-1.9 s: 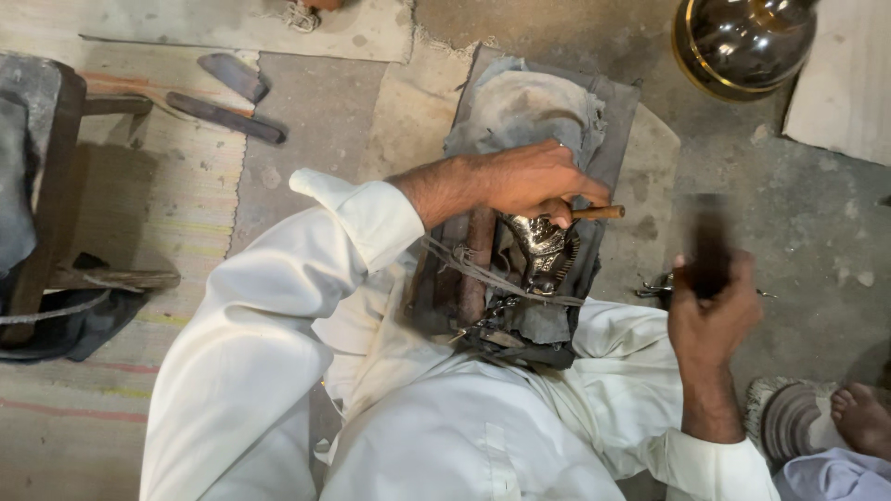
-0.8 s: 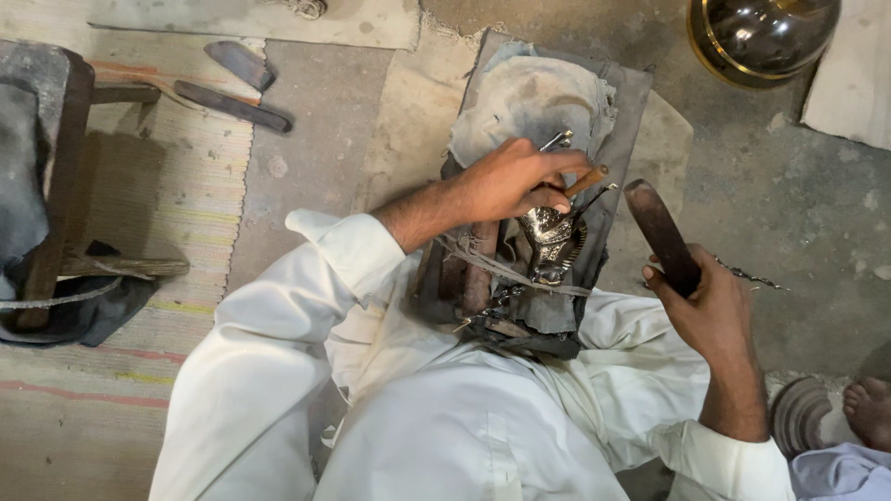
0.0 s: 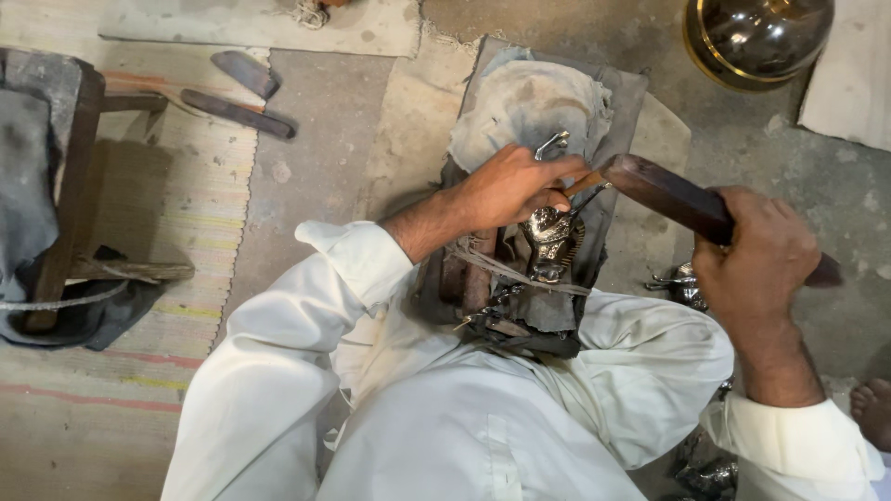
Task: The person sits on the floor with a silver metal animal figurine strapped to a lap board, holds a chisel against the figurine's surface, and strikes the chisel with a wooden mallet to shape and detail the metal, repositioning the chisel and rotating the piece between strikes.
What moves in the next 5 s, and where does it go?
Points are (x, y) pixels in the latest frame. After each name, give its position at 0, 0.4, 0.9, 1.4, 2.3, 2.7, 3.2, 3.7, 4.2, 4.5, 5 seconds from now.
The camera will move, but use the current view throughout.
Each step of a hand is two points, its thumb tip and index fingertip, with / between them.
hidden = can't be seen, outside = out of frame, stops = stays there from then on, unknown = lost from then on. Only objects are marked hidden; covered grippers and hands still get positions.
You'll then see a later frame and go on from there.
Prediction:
dark wooden mallet stick: (718, 220) (720, 217) (731, 228) (788, 200) (729, 210) (761, 190) (742, 214) (735, 220) (682, 211) (692, 175) (723, 147)
small brown chisel: (579, 186) (582, 187) (568, 185) (564, 193) (566, 194) (567, 195) (567, 195) (559, 186) (525, 188) stops
left hand: (569, 207)/(584, 172) (568, 207)/(588, 171) (563, 200)/(582, 167) (552, 210)/(568, 181) (545, 207)/(567, 183) (542, 203)/(570, 182) (544, 199)/(576, 180) (560, 198)/(572, 169) (543, 202)/(529, 173) (545, 201)/(522, 194) (544, 199)/(523, 188)
right hand: (709, 218)/(726, 203) (707, 220)/(726, 217) (721, 238)/(723, 221) (715, 198)/(744, 202) (701, 213)/(716, 191) (712, 210)/(721, 192) (727, 216)/(726, 200) (715, 226)/(715, 199) (653, 236)/(676, 210) (663, 191)/(658, 154) (679, 148)/(658, 122)

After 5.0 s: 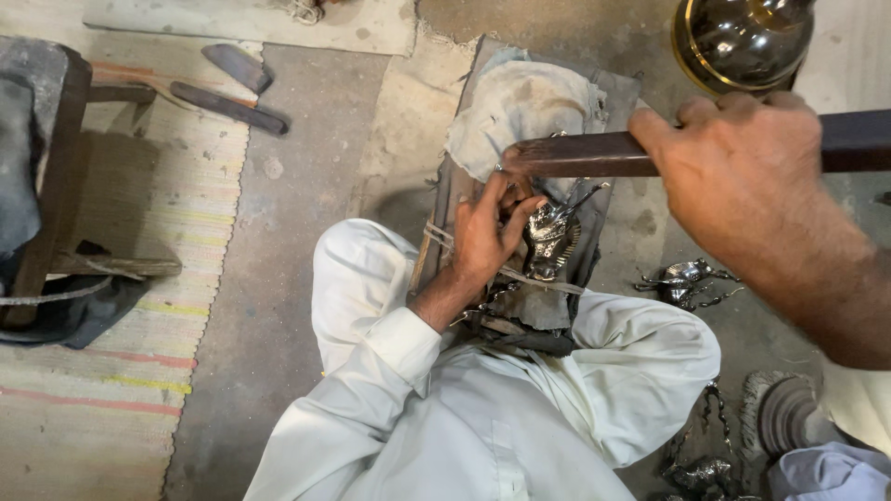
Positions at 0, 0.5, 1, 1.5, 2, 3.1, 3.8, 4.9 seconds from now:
dark wooden mallet stick: (717, 149) (726, 142) (721, 147) (727, 147) (710, 115) (709, 91) (613, 276) (592, 285)
small brown chisel: (519, 189) (522, 189) (520, 188) (512, 181) (510, 179) (515, 175) (492, 201) (463, 180)
left hand: (540, 199)/(518, 188) (538, 200)/(521, 178) (539, 202)/(524, 174) (532, 195)/(514, 165) (531, 190)/(512, 165) (537, 191)/(516, 162) (512, 213)/(501, 196) (484, 187)/(470, 171)
right hand: (674, 149)/(654, 124) (691, 154)/(661, 114) (698, 161)/(666, 126) (700, 166)/(679, 128) (677, 126)/(648, 95) (681, 115)/(665, 68) (580, 287)/(588, 277) (563, 279)/(571, 289)

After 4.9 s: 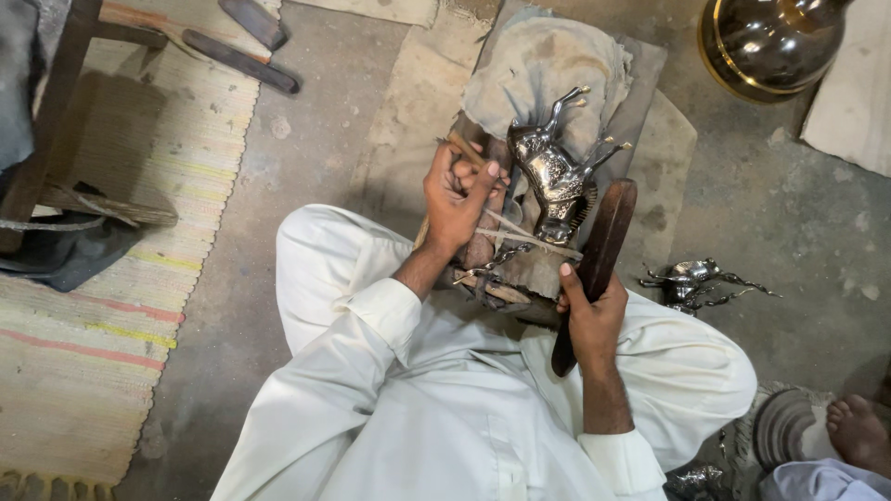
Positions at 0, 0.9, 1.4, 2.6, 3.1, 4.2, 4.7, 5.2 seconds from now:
dark wooden mallet stick: (594, 276) (631, 274) (633, 169) (645, 153) (663, 150) (586, 185) (585, 180) (584, 177)
small brown chisel: (473, 156) (459, 212) (498, 276) (503, 291) (494, 287) (458, 237) (475, 228) (507, 209)
silver animal figurine: (557, 185) (557, 185) (559, 177) (560, 175) (574, 169) (520, 211) (519, 206) (519, 219)
grey rope strap: (518, 235) (514, 238) (510, 239) (510, 239) (516, 237) (504, 279) (507, 268) (544, 225)
left hand: (494, 164)/(481, 147) (462, 206)/(473, 199) (485, 285)/(480, 274) (489, 306)/(500, 272) (481, 297)/(498, 273) (463, 277)/(458, 230) (479, 248)/(478, 226) (501, 213)/(505, 199)
right hand: (565, 267)/(572, 279) (600, 264)/(601, 270) (591, 163)/(602, 157) (595, 156)/(613, 153) (611, 161)/(630, 156) (545, 194)/(565, 194) stops

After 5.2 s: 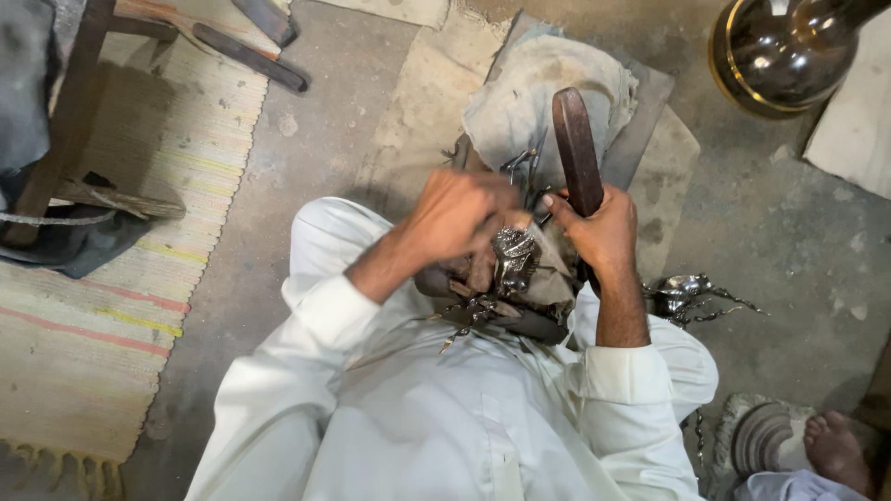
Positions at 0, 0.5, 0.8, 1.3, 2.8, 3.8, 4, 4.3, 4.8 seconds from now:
dark wooden mallet stick: (585, 188) (598, 209) (593, 255) (621, 261) (615, 276) (684, 199) (690, 194) (693, 209) (690, 211)
small brown chisel: (507, 218) (500, 154) (500, 157) (501, 149) (486, 193) (516, 215) (519, 214) stops
grey rope strap: (540, 239) (537, 209) stops
left hand: (501, 222)/(505, 209) (529, 174)/(507, 158) (530, 171)/(506, 165) (526, 162)/(510, 146) (499, 217)/(503, 191) (523, 233)/(511, 201) (525, 231)/(515, 198) stops
right hand: (547, 201)/(565, 201) (560, 215)/(568, 208) (554, 266)/(578, 252) (588, 256)/(599, 262) (602, 283)/(591, 271) (660, 227)/(649, 174) (665, 220)/(654, 169) (674, 226)/(671, 191) (673, 230)/(677, 191)

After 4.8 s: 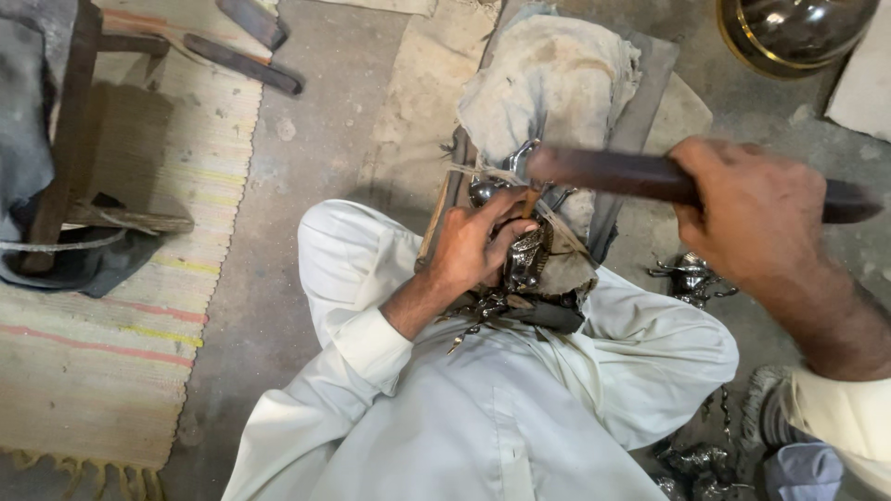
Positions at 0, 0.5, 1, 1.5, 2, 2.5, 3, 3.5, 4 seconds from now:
dark wooden mallet stick: (703, 185) (701, 176) (687, 188) (703, 201) (704, 210) (700, 204) (669, 219) (670, 235) (703, 236)
small brown chisel: (529, 205) (532, 208) (531, 216) (532, 218) (533, 224) (536, 227) (497, 206) (534, 213) (538, 214)
left hand: (533, 226)/(526, 188) (533, 226)/(530, 190) (531, 235)/(530, 201) (528, 236)/(533, 200) (530, 240)/(537, 206) (520, 244)/(538, 209) (500, 223)/(501, 188) (519, 230)/(537, 200) (526, 226)/(545, 194)
right hand: (686, 206)/(688, 165) (687, 204)/(692, 170) (674, 211)/(673, 178) (671, 209)/(683, 183) (686, 218)/(686, 196) (684, 223)/(691, 200) (656, 248)/(642, 233) (637, 248)/(672, 222) (681, 255)/(679, 209)

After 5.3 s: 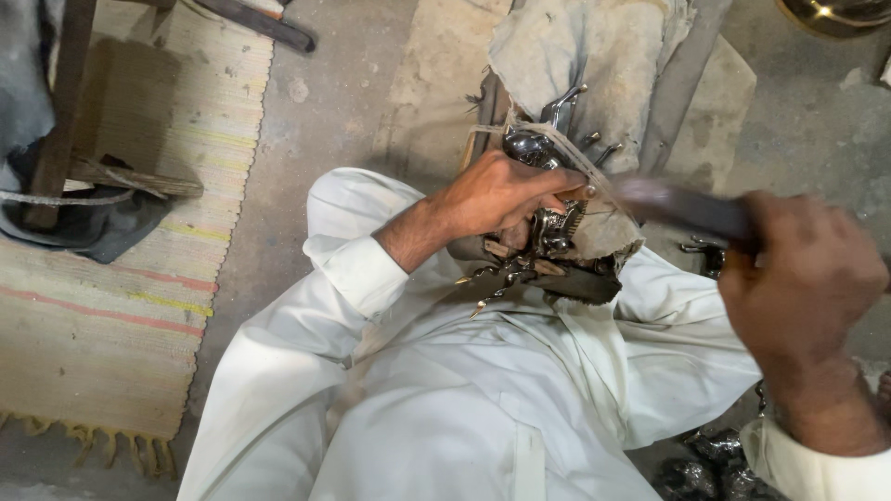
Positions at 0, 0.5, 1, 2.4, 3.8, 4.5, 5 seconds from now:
dark wooden mallet stick: (759, 228) (761, 238) (556, 287) (661, 236) (779, 163) (803, 173) (822, 172)
small brown chisel: (571, 193) (573, 200) (533, 71) (565, 140) (566, 155) (577, 160) (580, 162)
left hand: (539, 205)/(577, 176) (541, 208)/(585, 180) (549, 106)/(547, 66) (563, 164)/(571, 120) (546, 165)/(568, 139) (549, 179)/(580, 143) (556, 178)/(588, 140)
right hand: (747, 242)/(757, 212) (745, 253)/(752, 221) (546, 299)/(554, 247) (611, 250)/(622, 243) (774, 191)/(782, 145) (768, 178)/(787, 144) (783, 201)/(796, 162)

